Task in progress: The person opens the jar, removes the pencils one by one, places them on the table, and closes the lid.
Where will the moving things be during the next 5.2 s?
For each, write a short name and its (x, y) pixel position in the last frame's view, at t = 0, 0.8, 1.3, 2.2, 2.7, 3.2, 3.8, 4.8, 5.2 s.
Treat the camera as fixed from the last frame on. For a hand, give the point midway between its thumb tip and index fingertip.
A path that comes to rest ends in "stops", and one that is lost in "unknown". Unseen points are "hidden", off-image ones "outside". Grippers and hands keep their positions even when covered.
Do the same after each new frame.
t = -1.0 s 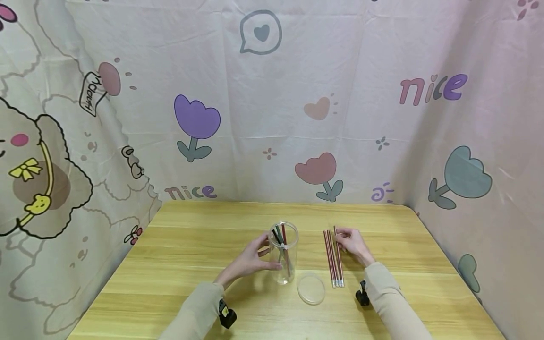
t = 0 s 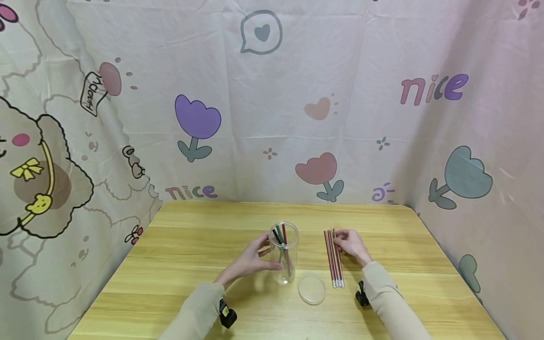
right hand: (328, 240) (328, 241) (327, 238) (319, 221) (306, 216) (295, 218) (286, 226) (277, 237) (274, 241)

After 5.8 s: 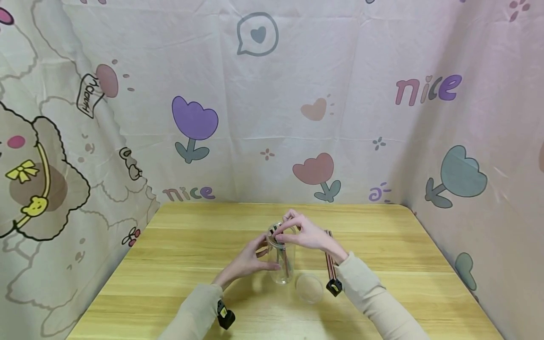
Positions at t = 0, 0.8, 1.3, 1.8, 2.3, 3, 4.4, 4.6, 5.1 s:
teal pencil: (281, 250) (281, 250) (282, 251) (282, 250) (281, 249) (280, 245) (291, 227) (296, 223) (308, 211)
right hand: (267, 241) (266, 241) (266, 240) (266, 241) (264, 238) (271, 221) (287, 210) (293, 206) (305, 194)

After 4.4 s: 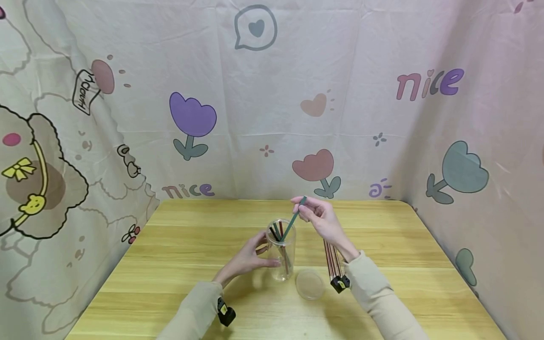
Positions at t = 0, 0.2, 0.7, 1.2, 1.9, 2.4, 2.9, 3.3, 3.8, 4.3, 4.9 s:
teal pencil: (291, 225) (295, 221) (307, 208) (315, 204) (327, 205) (331, 220) (336, 233) (341, 239) (342, 243) (342, 245) (342, 249)
right hand: (287, 208) (293, 203) (304, 191) (313, 192) (324, 190) (324, 203) (328, 216) (331, 222) (332, 228) (332, 232) (332, 237)

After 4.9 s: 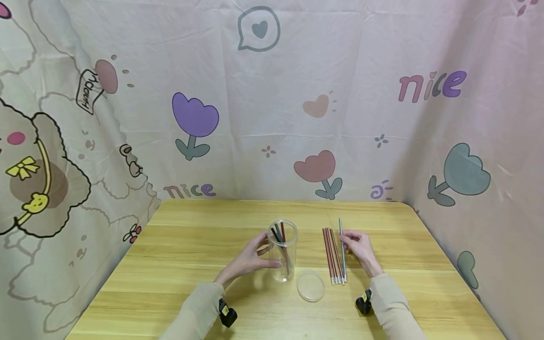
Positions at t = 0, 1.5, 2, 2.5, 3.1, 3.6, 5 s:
right hand: (334, 238) (331, 244) (331, 245) (330, 246) (330, 246) (330, 245) (307, 220)

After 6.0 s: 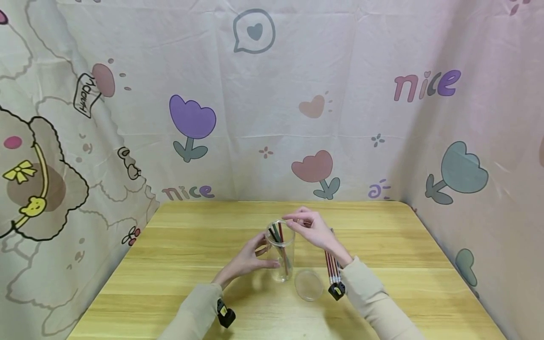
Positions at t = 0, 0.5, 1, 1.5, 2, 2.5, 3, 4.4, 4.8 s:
red striped pencil: (283, 247) (283, 247) (283, 247) (285, 248) (286, 248) (285, 248) (286, 246) (291, 232) (298, 223)
right hand: (278, 223) (274, 226) (274, 226) (274, 231) (275, 231) (273, 231) (277, 221) (287, 211) (296, 206)

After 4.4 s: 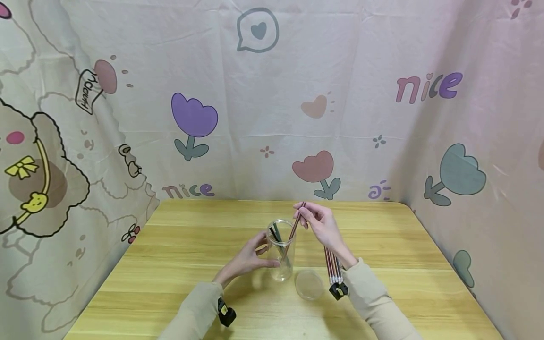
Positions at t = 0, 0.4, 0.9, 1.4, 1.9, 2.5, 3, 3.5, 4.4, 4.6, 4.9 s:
red striped pencil: (292, 231) (299, 223) (310, 212) (321, 206) (335, 201) (339, 212) (341, 222) (343, 231) (344, 242) stops
right hand: (289, 210) (298, 205) (317, 196) (325, 192) (342, 189) (335, 196) (336, 206) (336, 214) (336, 226) (334, 229) (334, 231)

